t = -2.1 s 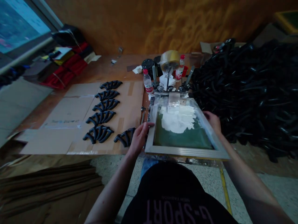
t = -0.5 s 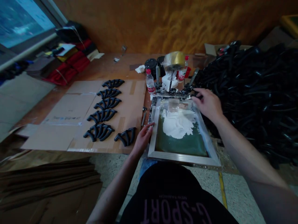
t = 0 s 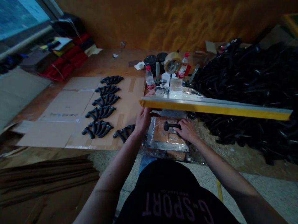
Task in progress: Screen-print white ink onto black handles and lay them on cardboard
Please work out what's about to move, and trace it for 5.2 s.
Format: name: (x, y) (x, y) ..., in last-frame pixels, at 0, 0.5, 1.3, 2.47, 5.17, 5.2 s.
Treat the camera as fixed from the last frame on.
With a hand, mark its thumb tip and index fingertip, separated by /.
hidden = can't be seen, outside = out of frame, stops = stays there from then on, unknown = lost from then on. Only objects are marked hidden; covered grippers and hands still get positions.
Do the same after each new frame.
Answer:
hinged aluminium printing screen: (191, 102) (182, 124) (175, 125) (190, 98) (183, 121) (181, 125)
small ink-covered squeegee: (176, 88) (176, 88) (173, 129) (175, 97) stops
black plastic handle: (172, 126) hidden hidden (172, 125) (117, 136) (117, 136)
left hand: (148, 100)/(156, 99) (150, 120)/(154, 118) (155, 131)/(154, 126) (152, 107)/(157, 107) (146, 116)/(155, 118) (148, 120)/(154, 120)

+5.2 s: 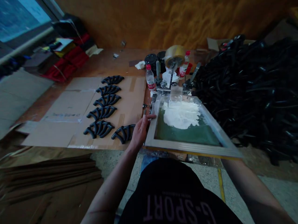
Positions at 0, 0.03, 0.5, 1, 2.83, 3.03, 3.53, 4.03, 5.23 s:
hinged aluminium printing screen: (184, 121) (183, 125) (176, 125) (176, 125) (183, 95) stops
small ink-covered squeegee: (176, 95) (176, 95) (172, 118) (171, 131) (177, 85) stops
bunch of black handles: (126, 132) (126, 132) (126, 132) (126, 132) (126, 132) (126, 132) (123, 131) (120, 115) (130, 81)
black plastic handle: hidden hidden hidden hidden (189, 122) (176, 127) (176, 127) (176, 127) hidden
left hand: (146, 116)/(156, 117) (149, 120)/(155, 120) (156, 131)/(154, 126) (156, 131)/(155, 126) unknown

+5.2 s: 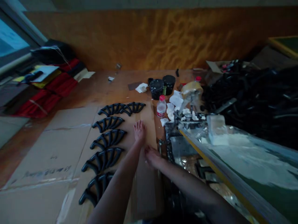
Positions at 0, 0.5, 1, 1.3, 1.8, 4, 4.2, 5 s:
hinged aluminium printing screen: (242, 162) (242, 162) (284, 204) (220, 177) (217, 174) (263, 162) (263, 162) (238, 183)
small ink-covered squeegee: (217, 129) (217, 129) (217, 129) (215, 153) (212, 169) (210, 125) stops
black plastic handle: hidden hidden hidden hidden hidden hidden (174, 194) (172, 200)
black plastic handle: hidden hidden hidden hidden hidden (252, 166) (225, 161) hidden
left hand: (145, 127)/(142, 122) (164, 174)/(161, 167) (221, 202)/(212, 183) (195, 188)/(183, 171) (193, 186)/(183, 171) unknown
right hand: (144, 163)/(144, 154) (205, 195)/(196, 177) unknown

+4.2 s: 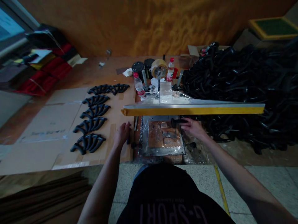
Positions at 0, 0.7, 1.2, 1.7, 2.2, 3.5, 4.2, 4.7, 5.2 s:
hinged aluminium printing screen: (179, 104) (174, 128) (168, 129) (169, 129) (177, 121) (180, 101) (169, 129) stops
small ink-covered squeegee: (166, 91) (166, 91) (164, 123) (162, 138) (161, 101) (161, 101) (161, 101) (161, 135) (157, 113)
black plastic handle: (179, 123) hidden hidden hidden hidden (123, 139) stops
black plastic handle: hidden hidden hidden hidden (185, 96) (173, 130) hidden hidden hidden
left hand: (130, 120)/(132, 125) (144, 129)/(147, 127) (149, 137)/(148, 131) (149, 137)/(148, 132) (134, 117)/(145, 119) (126, 118)/(130, 122) (149, 137)/(146, 129) (149, 137)/(147, 131) (147, 135)/(146, 128)
right hand: (183, 126)/(181, 120) (195, 117)/(193, 117) (167, 126)/(165, 126) (169, 138)/(164, 140) (189, 95)/(188, 96) (180, 131)/(172, 125) (173, 113)/(174, 102) (169, 136)/(167, 137) (165, 113)/(162, 104)

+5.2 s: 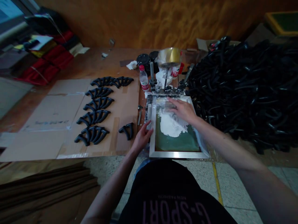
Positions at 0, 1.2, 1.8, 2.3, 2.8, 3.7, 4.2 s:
hinged aluminium printing screen: (176, 126) (189, 97) (189, 97) (187, 108) (172, 125) (174, 125) (189, 98)
small ink-covered squeegee: (169, 107) (175, 88) (175, 88) (175, 88) (171, 108) (169, 112) (170, 85)
black plastic handle: hidden hidden (185, 120) (178, 132) hidden hidden (170, 126)
left hand: (153, 129)/(151, 122) (122, 135)/(124, 143) (136, 104)/(142, 109) (144, 105)/(153, 107) (154, 133)/(152, 127) (154, 132)/(152, 125) (143, 98)/(152, 97)
right hand: (172, 108)/(169, 99) (207, 124)/(208, 125) (188, 123)/(189, 120) (179, 127)/(181, 126) (172, 111)/(171, 103) (169, 117)/(165, 111) (183, 118)/(185, 119)

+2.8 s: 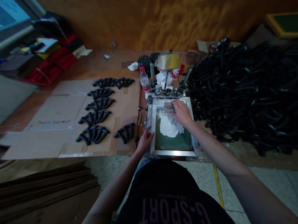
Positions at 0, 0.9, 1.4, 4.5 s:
hinged aluminium printing screen: (172, 126) (173, 126) (188, 98) (188, 106)
small ink-covered squeegee: (169, 108) (167, 112) (169, 90) (169, 90)
left hand: (154, 133)/(151, 127) (153, 132)/(151, 126) (142, 98)/(151, 97) (142, 102)/(153, 103)
right hand: (172, 112)/(170, 104) (169, 117)/(164, 111) (183, 118)/(185, 120) (185, 123)/(182, 122)

